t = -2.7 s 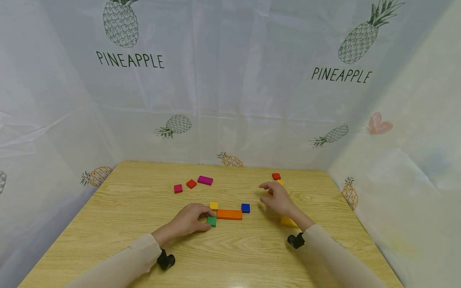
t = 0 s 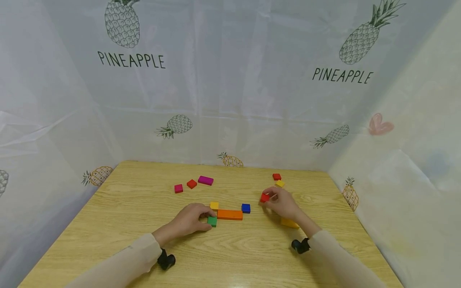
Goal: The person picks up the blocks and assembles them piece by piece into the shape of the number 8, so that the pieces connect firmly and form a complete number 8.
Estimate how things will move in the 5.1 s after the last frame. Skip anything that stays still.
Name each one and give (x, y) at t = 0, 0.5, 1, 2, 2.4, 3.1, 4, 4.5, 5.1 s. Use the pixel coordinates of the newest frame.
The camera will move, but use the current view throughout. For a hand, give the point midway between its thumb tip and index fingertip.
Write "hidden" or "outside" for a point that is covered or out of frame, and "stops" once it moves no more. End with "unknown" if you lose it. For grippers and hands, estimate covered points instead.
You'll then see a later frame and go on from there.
red square block: (265, 198) (259, 206) (254, 218) (248, 223) stops
right hand: (266, 201) (261, 211) (255, 223) (249, 228) stops

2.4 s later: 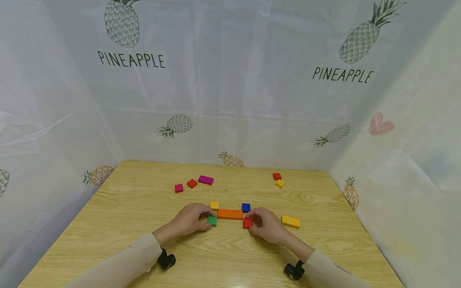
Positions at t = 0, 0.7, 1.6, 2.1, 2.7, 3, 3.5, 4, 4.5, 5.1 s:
right hand: (249, 228) (248, 228) (248, 228) (248, 228) (248, 228) (248, 227) (248, 227) (247, 227) (253, 216) (260, 199)

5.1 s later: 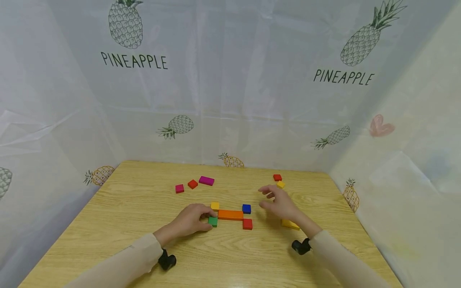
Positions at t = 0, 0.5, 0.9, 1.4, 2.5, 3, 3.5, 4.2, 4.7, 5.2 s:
yellow square block: (281, 184) (281, 184) (281, 184) (281, 184) (280, 184) (280, 186) (279, 188) (275, 187) (270, 191) (267, 200)
right hand: (261, 200) (267, 191) (272, 187) (279, 186) (281, 188) (281, 189) (281, 190) (276, 189) (271, 195) (268, 204)

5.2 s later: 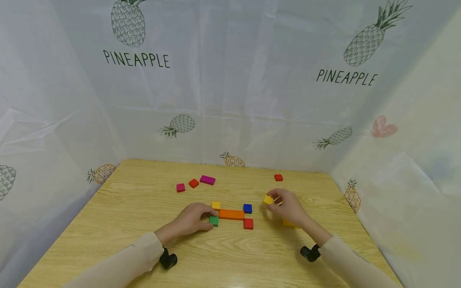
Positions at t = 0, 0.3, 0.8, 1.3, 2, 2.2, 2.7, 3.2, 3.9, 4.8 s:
yellow square block: (269, 200) (266, 208) (264, 219) (261, 230) (253, 237) (252, 237) (250, 237) (248, 237) (246, 235) (246, 233)
right hand: (269, 204) (267, 212) (265, 225) (262, 236) (253, 243) (251, 244) (249, 243) (248, 243) stops

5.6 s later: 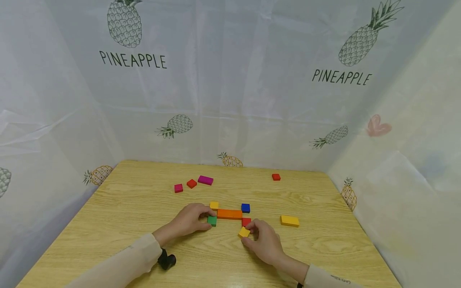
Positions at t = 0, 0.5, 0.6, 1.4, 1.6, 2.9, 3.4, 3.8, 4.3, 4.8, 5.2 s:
left hand: (214, 225) (213, 225) (214, 225) (214, 225) (213, 225) (194, 192) (182, 187) (178, 188) (179, 190) (178, 191) (180, 194)

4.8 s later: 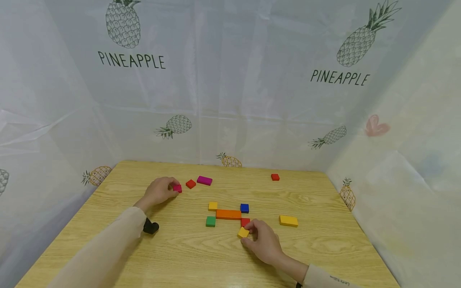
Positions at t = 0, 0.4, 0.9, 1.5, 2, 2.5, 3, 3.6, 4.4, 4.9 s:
magenta square block: (177, 188) (179, 191) (185, 199) (195, 208) (204, 221) (210, 229) stops
left hand: (177, 192) (179, 195) (185, 202) (196, 213) (205, 227) (211, 235) stops

